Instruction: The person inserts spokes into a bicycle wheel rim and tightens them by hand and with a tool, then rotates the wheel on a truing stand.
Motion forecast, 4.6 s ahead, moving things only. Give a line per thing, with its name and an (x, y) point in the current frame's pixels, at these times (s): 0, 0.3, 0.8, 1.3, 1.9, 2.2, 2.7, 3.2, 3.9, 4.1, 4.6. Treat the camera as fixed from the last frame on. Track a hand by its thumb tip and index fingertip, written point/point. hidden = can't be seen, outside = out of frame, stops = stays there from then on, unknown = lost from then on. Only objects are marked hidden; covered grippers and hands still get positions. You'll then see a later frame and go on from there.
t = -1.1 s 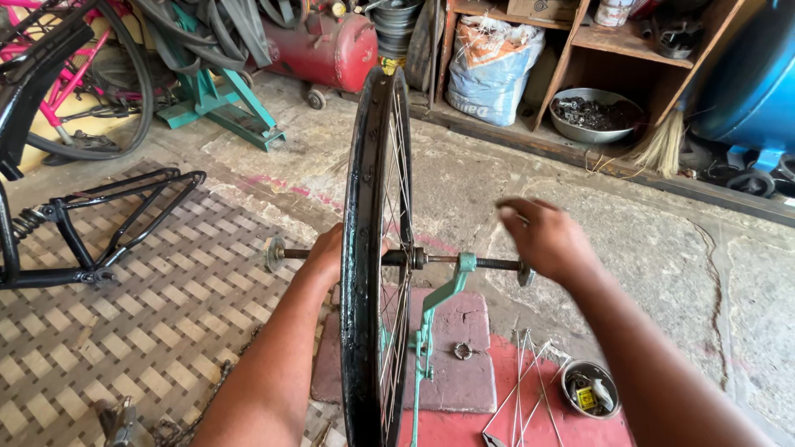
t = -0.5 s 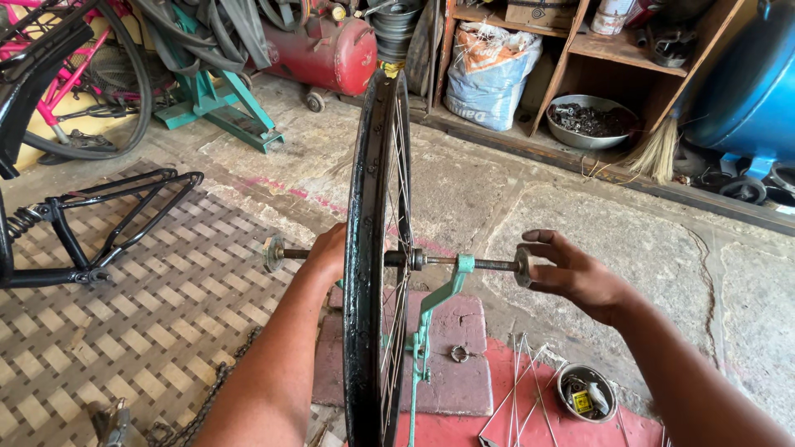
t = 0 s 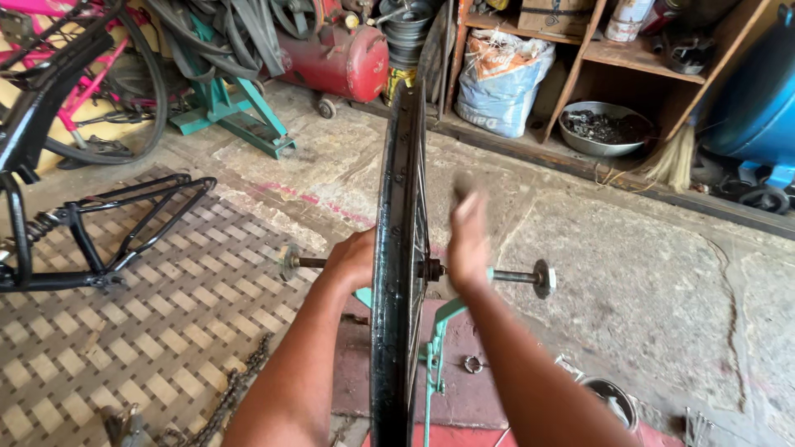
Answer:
black spoked bicycle wheel: (400, 267) (417, 267) (412, 269) (407, 270) (401, 270) (402, 271) (409, 274) (416, 275) stops
threaded clamp screw with metal knob: (540, 278) (540, 278) (540, 278) (540, 278) (536, 283) (540, 284) (538, 287) (515, 289) (480, 287) (489, 287) (489, 287)
left hand: (404, 248)/(392, 226) (400, 260)/(387, 223) (401, 253)/(387, 225) (408, 255)/(395, 223) (405, 258)/(394, 222) (399, 261)/(397, 223) (392, 255)/(381, 220) (286, 257)/(291, 246) (283, 249)/(290, 263) (279, 245)/(285, 258) (280, 258)/(286, 242)
right hand: (477, 182)/(459, 168) (472, 172)/(458, 164) (458, 288)/(461, 252) (449, 287)/(454, 271) (553, 292)/(544, 249) (559, 261)/(542, 272) (548, 264)/(530, 262) (546, 255)/(532, 266) (507, 261)/(513, 248) (490, 283)/(493, 250) (485, 285)/(477, 252)

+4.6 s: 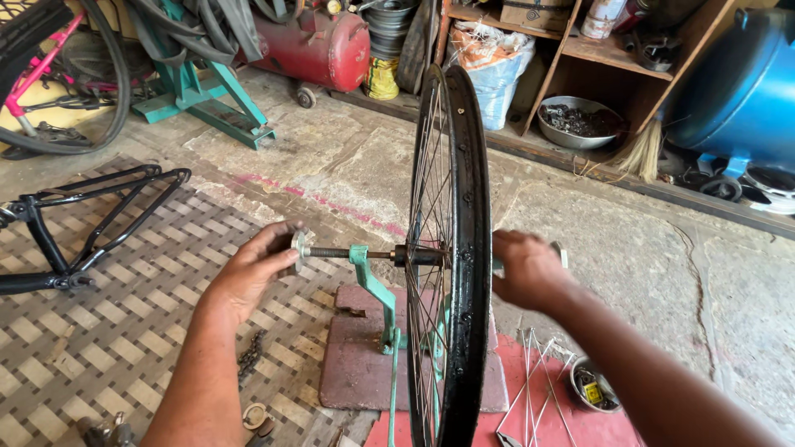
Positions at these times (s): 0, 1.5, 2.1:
left hand: (294, 252)/(296, 235) (300, 247)/(307, 249) (300, 239)/(296, 251)
right hand: (499, 269)/(489, 237) (552, 248)/(539, 256) (555, 248)/(534, 249)

